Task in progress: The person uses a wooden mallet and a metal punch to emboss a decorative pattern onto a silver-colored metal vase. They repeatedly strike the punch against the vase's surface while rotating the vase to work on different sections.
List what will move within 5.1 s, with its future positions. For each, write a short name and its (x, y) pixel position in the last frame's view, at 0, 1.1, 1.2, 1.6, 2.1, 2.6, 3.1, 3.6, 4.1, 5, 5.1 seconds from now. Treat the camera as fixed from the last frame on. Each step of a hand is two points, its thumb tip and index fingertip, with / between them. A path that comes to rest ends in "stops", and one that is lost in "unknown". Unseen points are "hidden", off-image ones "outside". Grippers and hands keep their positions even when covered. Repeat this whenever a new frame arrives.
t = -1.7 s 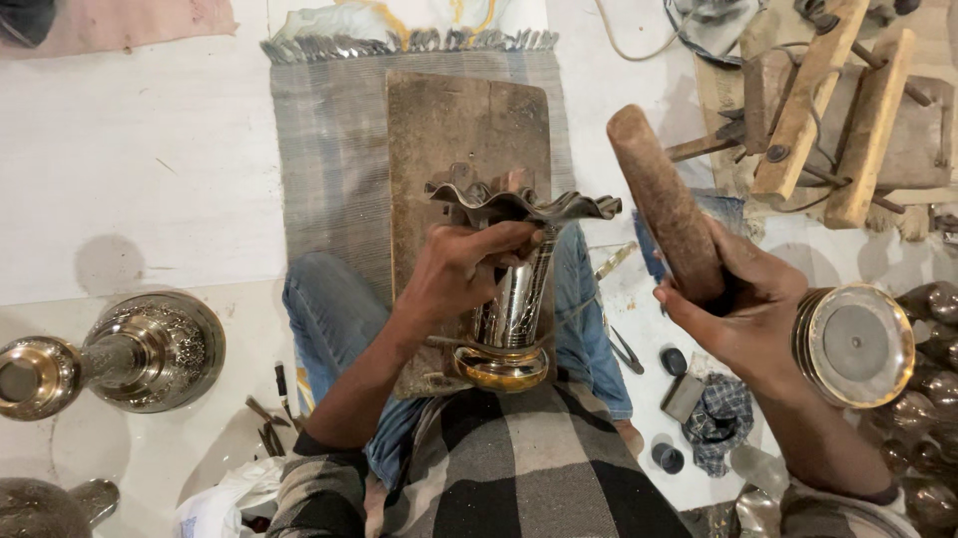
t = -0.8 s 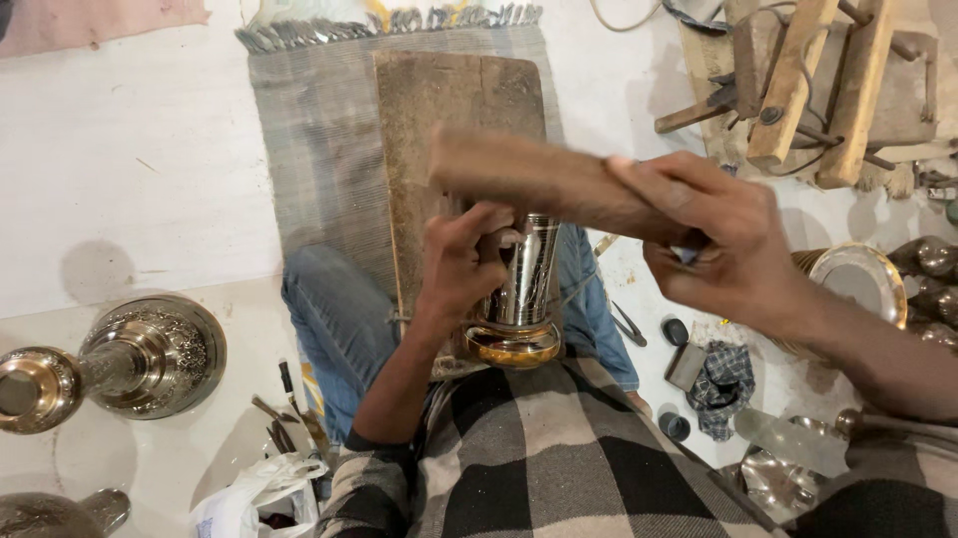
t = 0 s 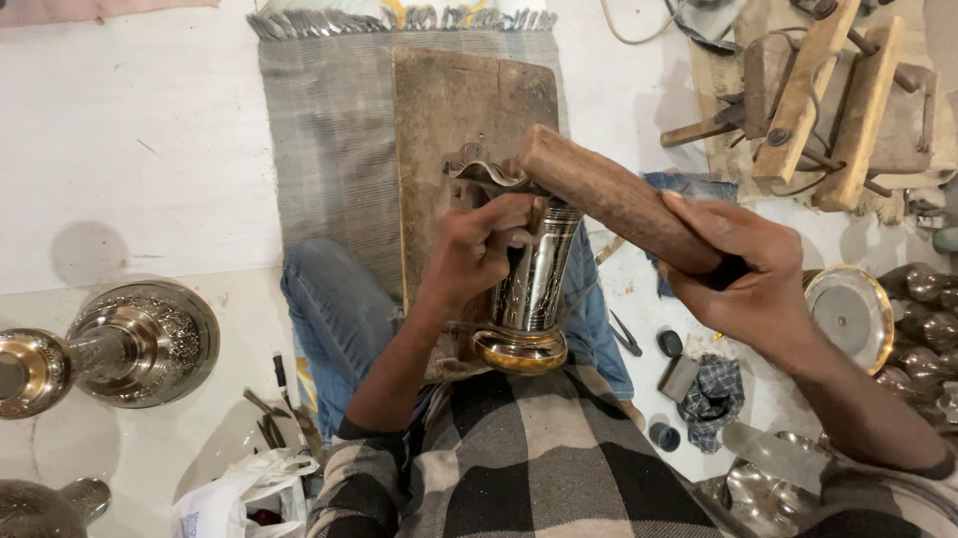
wooden mallet stick: (626, 205) (654, 208) (646, 228) (671, 202) (658, 154) (655, 136) (674, 177) (731, 219) (682, 225) (693, 266) (681, 266)
thin metal punch: (536, 208) (523, 223) (519, 215) (519, 217) (500, 207) (505, 212) (419, 187) (454, 88) (586, 201) (617, 230) (615, 230)
left hand: (510, 222)/(536, 197) (508, 231)/(522, 210) (505, 226)/(525, 208) (498, 235)/(521, 204) (493, 228)/(500, 191) (498, 228)/(509, 197) (424, 174)/(410, 152) (490, 81)/(464, 37) (586, 212)/(593, 185) (554, 250)/(614, 215) (553, 250)/(614, 216)
right hand: (669, 273)/(666, 198) (718, 279)/(690, 199) (749, 284)/(700, 216) (721, 279)/(703, 182) (733, 243)/(679, 162) (715, 237)/(661, 140) (672, 242)/(685, 169) (628, 268)/(651, 176) (629, 243)/(639, 200) (706, 311)/(728, 259) (706, 310)/(722, 257)

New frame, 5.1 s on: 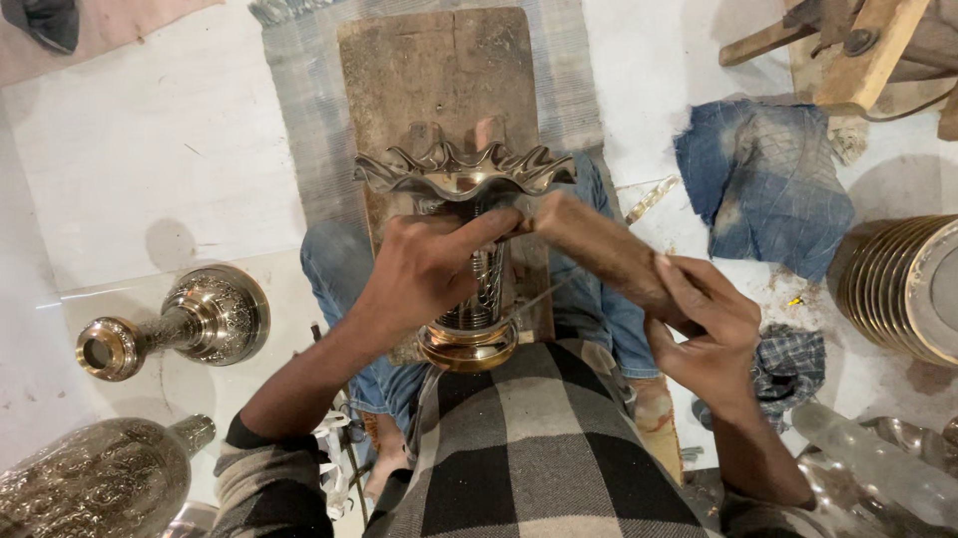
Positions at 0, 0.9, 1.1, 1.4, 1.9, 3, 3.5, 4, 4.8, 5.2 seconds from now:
wooden mallet stick: (617, 262) (597, 242) (599, 243) (605, 244) (589, 239) (588, 242) (638, 235) (588, 221) (562, 225) (577, 210)
thin metal punch: (521, 227) (481, 227) (490, 224) (491, 219) (478, 222) (469, 215) (470, 224) (458, 218) (438, 213) (442, 217)
left hand: (452, 253)/(510, 213) (455, 263)/(481, 207) (451, 263)/(477, 212) (443, 248)/(484, 208) (446, 245)/(478, 206) (429, 246)/(454, 209) (427, 246)/(459, 213) (427, 245)/(444, 207) (418, 226)/(431, 202) (422, 230)/(438, 206)
right hand: (652, 312)/(661, 252) (670, 294)/(654, 232) (664, 306)/(644, 240) (629, 311)/(636, 245) (658, 291)/(646, 225) (610, 309)/(621, 244) (612, 308)/(644, 235) (610, 300)/(600, 212) (607, 296)/(582, 218) (598, 285)/(580, 212)

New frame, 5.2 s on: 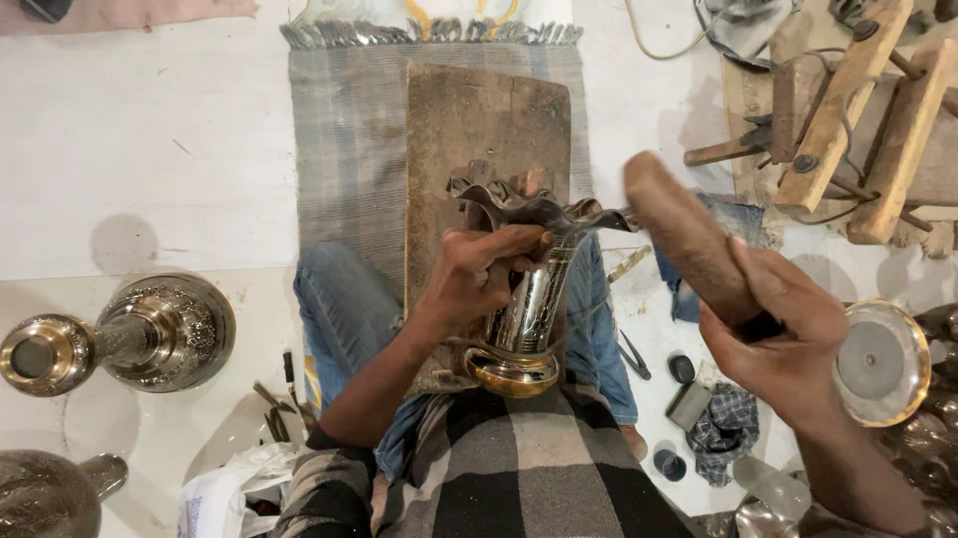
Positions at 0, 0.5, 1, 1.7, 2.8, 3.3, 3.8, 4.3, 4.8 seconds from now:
wooden mallet stick: (698, 244) (663, 219) (619, 264) (610, 384) (611, 400) (612, 393) (711, 430) (626, 353) (630, 334)
thin metal punch: (540, 241) (531, 236) (434, 285) (317, 343) hidden hidden hidden hidden hidden
thick dark metal punch: (289, 372) (289, 372) (289, 372) (289, 372) (290, 373) (296, 371) (377, 277) (537, 296) (542, 306)
left hand: (512, 252)/(544, 230) (512, 253)/(531, 231) (512, 243)/(527, 232) (307, 315)/(320, 311) (315, 390)/(297, 392) (313, 366)/(296, 374) (438, 308)/(430, 283) (573, 340)/(582, 299) (570, 352)/(606, 308)
right hand: (700, 309)/(714, 243) (711, 287)/(702, 218) (690, 299)/(657, 252) (584, 390)/(607, 418) (577, 404)/(605, 413) (586, 411)/(603, 396) (619, 387)/(642, 375) (593, 357)/(607, 361) (632, 371)/(645, 331)

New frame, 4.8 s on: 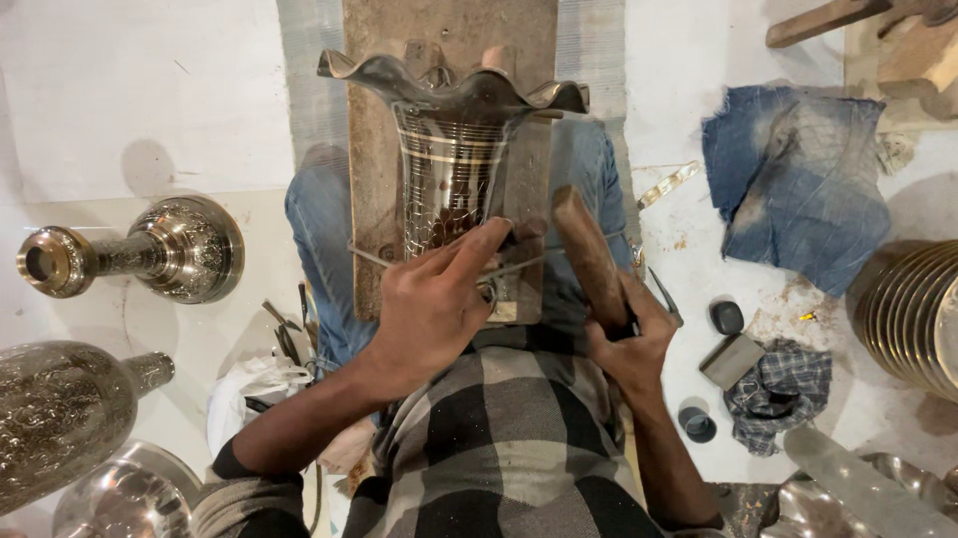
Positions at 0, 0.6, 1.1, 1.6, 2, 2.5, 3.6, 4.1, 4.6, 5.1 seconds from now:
wooden mallet stick: (593, 265) (708, 232) (617, 253) (684, 224) (654, 230) (643, 229) (642, 216) (615, 202) (538, 217) (551, 181)
thick dark metal punch: (524, 232) (534, 228) (517, 238) (515, 237) (519, 227) (523, 230) (506, 239) (483, 241) (462, 238) (445, 244)
left hand: (467, 279)/(502, 221) (479, 263)/(510, 220) (482, 284)/(508, 220) (470, 281)/(501, 215) (468, 281)/(495, 212) (466, 287)/(498, 215) (447, 267)/(489, 220) (440, 272)/(464, 224) (435, 267)/(458, 219) (409, 280)/(431, 225)
right hand: (593, 311)/(612, 261) (702, 311)/(750, 243) (677, 319)/(666, 253) (685, 306)/(714, 229) (686, 310)/(707, 238) (662, 306)/(691, 232) (629, 298)/(653, 222) (605, 296)/(631, 212) (589, 292)/(564, 209) (578, 259)/(584, 170)

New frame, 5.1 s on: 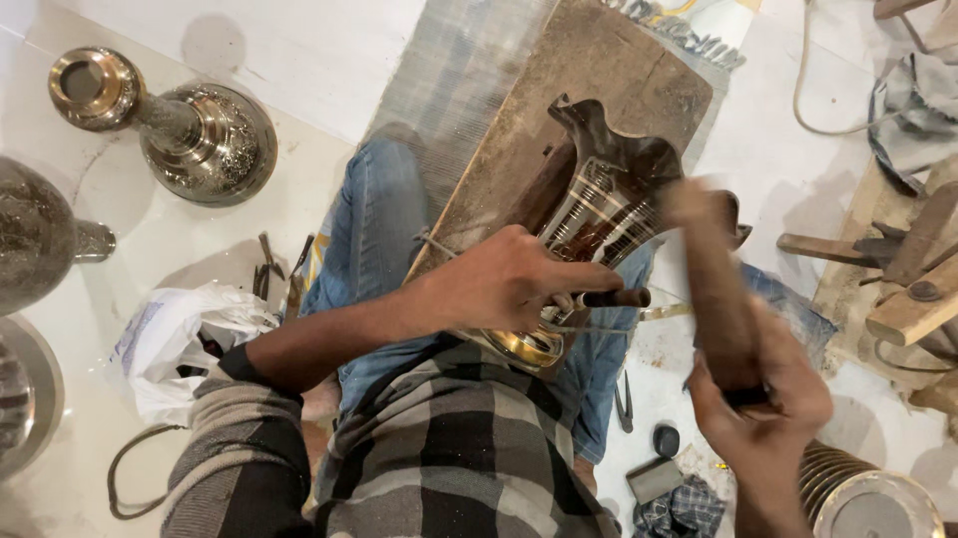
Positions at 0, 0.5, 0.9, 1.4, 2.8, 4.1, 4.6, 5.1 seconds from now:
wooden mallet stick: (716, 291) (702, 277) (725, 251) (667, 286) (667, 287) (679, 244) (671, 250) (655, 246)
thick dark metal punch: (614, 299) (596, 284) (587, 275) (570, 276) (544, 257) (547, 238) (533, 237) (525, 242)
left hand: (545, 308)/(618, 280) (554, 309)/(601, 269) (532, 275)/(598, 257) (519, 282)/(578, 260) (520, 255)/(567, 233) (515, 249)/(552, 222) (518, 241)/(549, 223) (515, 241)/(542, 214)
right hand: (704, 361)/(755, 300) (707, 358)/(765, 281) (715, 341)/(792, 250) (726, 391)/(724, 293) (745, 394)/(723, 288) (756, 358)/(735, 233) (777, 350)/(717, 236) (757, 337)/(703, 224)

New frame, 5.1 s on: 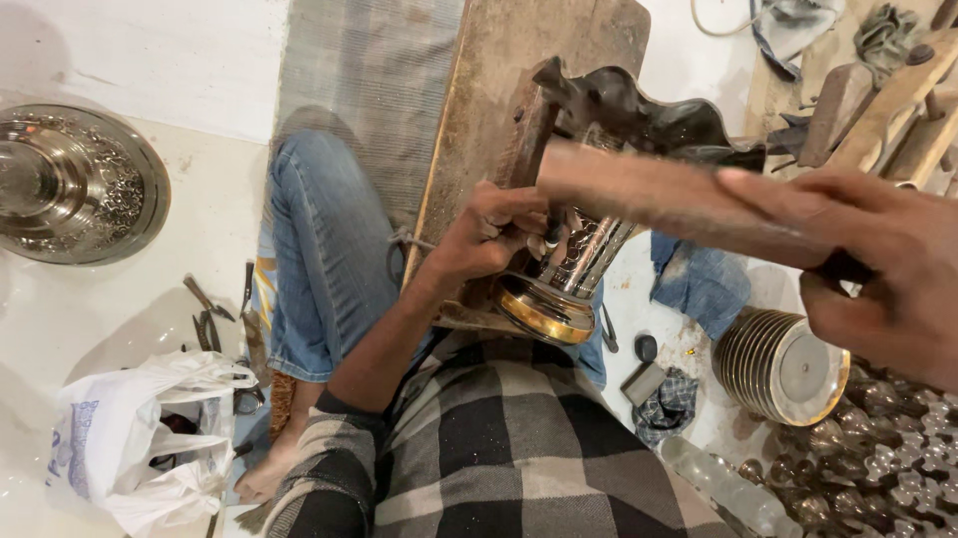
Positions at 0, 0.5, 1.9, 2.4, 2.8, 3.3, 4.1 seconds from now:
wooden mallet stick: (696, 206) (724, 151) (681, 265) (653, 281) (658, 264) (711, 276) (723, 243)
thick dark metal punch: (552, 227) (546, 213) (553, 209) (679, 249) (684, 274) (664, 277) hidden
left hand: (536, 227)/(569, 196) (536, 223)/(565, 188) (570, 245)/(578, 205) (633, 277)/(685, 235) (628, 295)/(683, 257) (624, 287)/(666, 258) (621, 302)/(651, 278)
right hand: (816, 273)/(750, 178) (801, 252)/(772, 137) (621, 286)/(622, 281) (620, 319)/(632, 310) (647, 317)/(663, 315) (713, 325)/(729, 310) (760, 321)/(778, 308)

